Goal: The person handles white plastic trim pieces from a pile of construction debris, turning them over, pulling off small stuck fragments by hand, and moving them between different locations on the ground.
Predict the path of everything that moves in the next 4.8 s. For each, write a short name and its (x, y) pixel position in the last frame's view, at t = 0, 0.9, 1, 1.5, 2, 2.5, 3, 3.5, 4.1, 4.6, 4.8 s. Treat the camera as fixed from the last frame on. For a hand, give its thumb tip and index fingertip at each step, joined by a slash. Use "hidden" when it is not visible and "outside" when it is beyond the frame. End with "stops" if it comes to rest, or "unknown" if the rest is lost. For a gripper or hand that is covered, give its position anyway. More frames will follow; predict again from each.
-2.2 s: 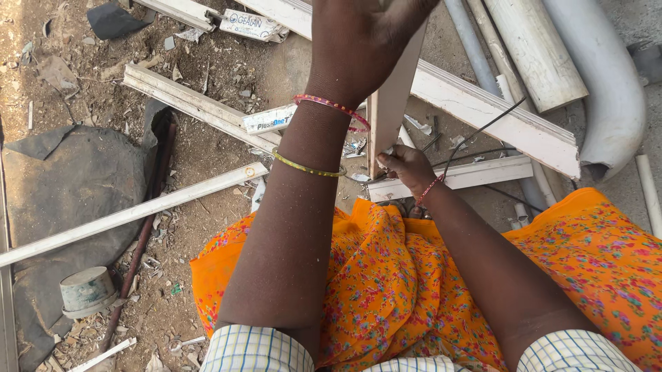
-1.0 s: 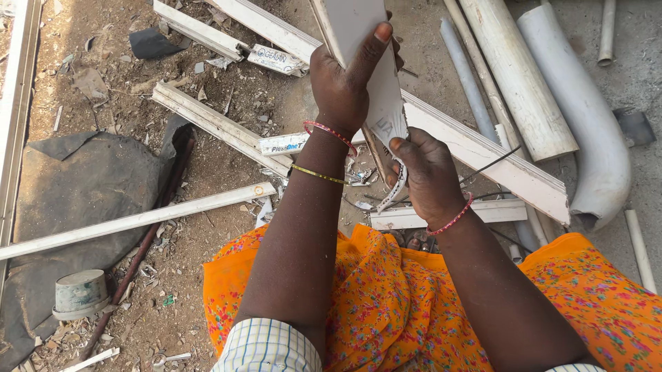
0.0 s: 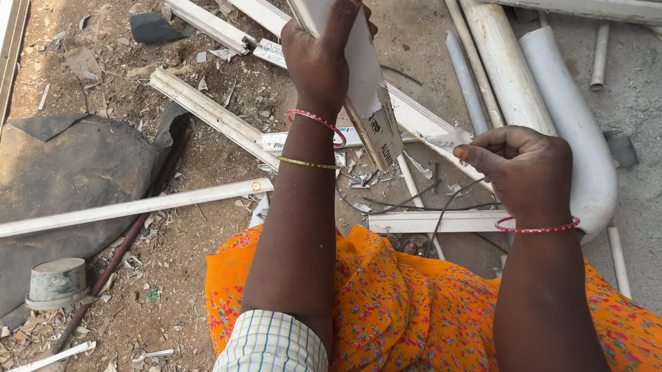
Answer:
white plastic trim piece: (357, 62) (448, 36) (447, 39) (378, 38) (417, 39) (485, 48) (445, 44) (433, 49) (336, 63) (441, 47) (448, 47)
left hand: (350, 5)/(362, 14) (473, 76)/(460, 75) (472, 77)/(458, 76) (405, 23)/(409, 39) (447, 44)/(442, 50) (498, 87)/(484, 62) (472, 69)/(455, 66) (460, 66)/(451, 66) outside (473, 54)/(464, 57) (481, 58)/(466, 59)
right hand: (459, 152)/(472, 147) (446, 137)/(435, 147) (444, 139)/(437, 144) (430, 149)/(424, 152) (417, 148)/(423, 146) (421, 144)/(422, 149) (445, 140)/(428, 143) (425, 143)/(412, 156) (439, 171)/(435, 169) (429, 148)/(413, 163) (424, 151)/(414, 158)

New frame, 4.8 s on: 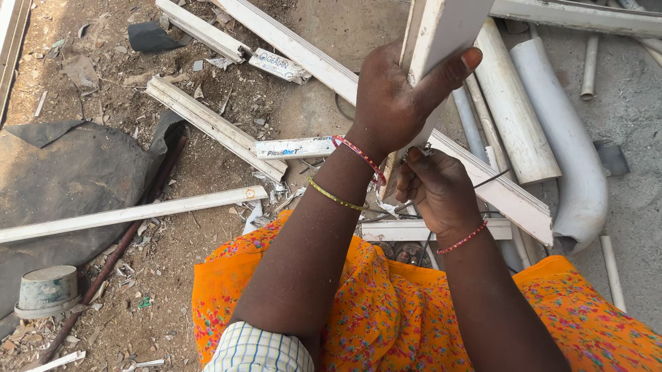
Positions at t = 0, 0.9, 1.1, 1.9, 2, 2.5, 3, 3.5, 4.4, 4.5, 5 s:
white plastic trim piece: (440, 52) (336, 66) (366, 64) (400, 75) (386, 69) (346, 76) (417, 64) (391, 74) (350, 85) (350, 86) (354, 96)
printed protective film strip: hidden hidden hidden hidden hidden hidden hidden (406, 162) (426, 189) (432, 191) (455, 205)
left hand: (472, 63)/(458, 63) outside/(337, 14) (354, 9)/(374, 20) (416, 22)/(420, 31) (389, 12)/(402, 24) (301, 7)/(326, 8) (449, 49)/(440, 57) (397, 22)/(406, 39) (309, 0)/(339, 12) (305, 1)/(335, 11) (312, 18)/(331, 26)
right hand: (418, 154)/(409, 160) (403, 183)/(400, 186) (400, 162)/(385, 174) (406, 163)/(403, 167) (405, 167)/(402, 173) (405, 198)/(399, 202) (424, 147)/(414, 170) (429, 150)/(421, 157) (457, 198)/(460, 199) (468, 205)/(464, 208) (505, 226)/(488, 218)

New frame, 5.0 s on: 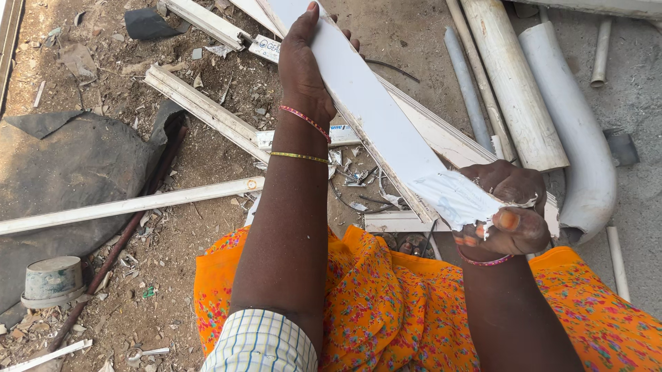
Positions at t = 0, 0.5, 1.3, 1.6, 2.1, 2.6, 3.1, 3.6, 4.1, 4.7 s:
white plastic trim piece: (354, 88) (343, 67) (335, 55) (280, 43) (339, 46) (475, 54) (424, 60) (422, 72) (381, 69) (364, 71)
printed protective film strip: (457, 198) (405, 159) (417, 144) (429, 131) (421, 158) (438, 161) (459, 164) (480, 169) (479, 166) (467, 182)
left hand: (309, 7)/(329, 15) outside outside outside outside (525, 76)/(492, 68) (447, 37)/(454, 19) (438, 54)/(450, 50) (385, 32)/(402, 26) (350, 17)/(373, 12)
right hand: (509, 220)/(491, 212) (420, 189)/(426, 144) (413, 149)/(421, 138) (435, 154)/(438, 131) (439, 168)/(451, 114) (403, 159)/(443, 100) (447, 159)/(461, 162) (475, 183)/(473, 160) (470, 184)/(483, 156) (490, 210)/(497, 179)

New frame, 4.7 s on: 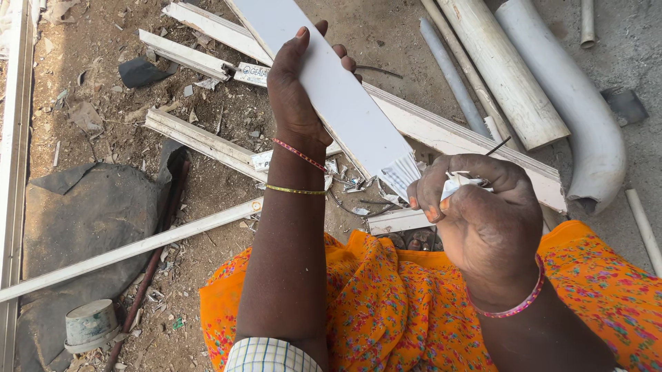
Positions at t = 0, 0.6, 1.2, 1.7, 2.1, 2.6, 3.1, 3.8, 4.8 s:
white plastic trim piece: (326, 85) (287, 70) (366, 74) (380, 68) (382, 81) (464, 62) (506, 106) (534, 63) (445, 67)
printed protective film strip: (434, 182) (434, 130) (402, 240) stops
left hand: (299, 37)/(324, 26) (261, 27)/(275, 15) (333, 51)/(382, 75) (366, 59)/(392, 79) (368, 60)/(383, 59) (442, 137)/(416, 99) (436, 185)/(450, 136) (452, 177)/(434, 130) (441, 101)/(418, 59)
right hand: (463, 206)/(459, 176) (519, 81)/(481, 123) (428, 134)/(441, 121) (388, 187)/(375, 119) (407, 194)/(377, 132) (450, 118)/(457, 84) (505, 95)/(518, 84) (443, 150)/(440, 108) (454, 112)/(490, 81)

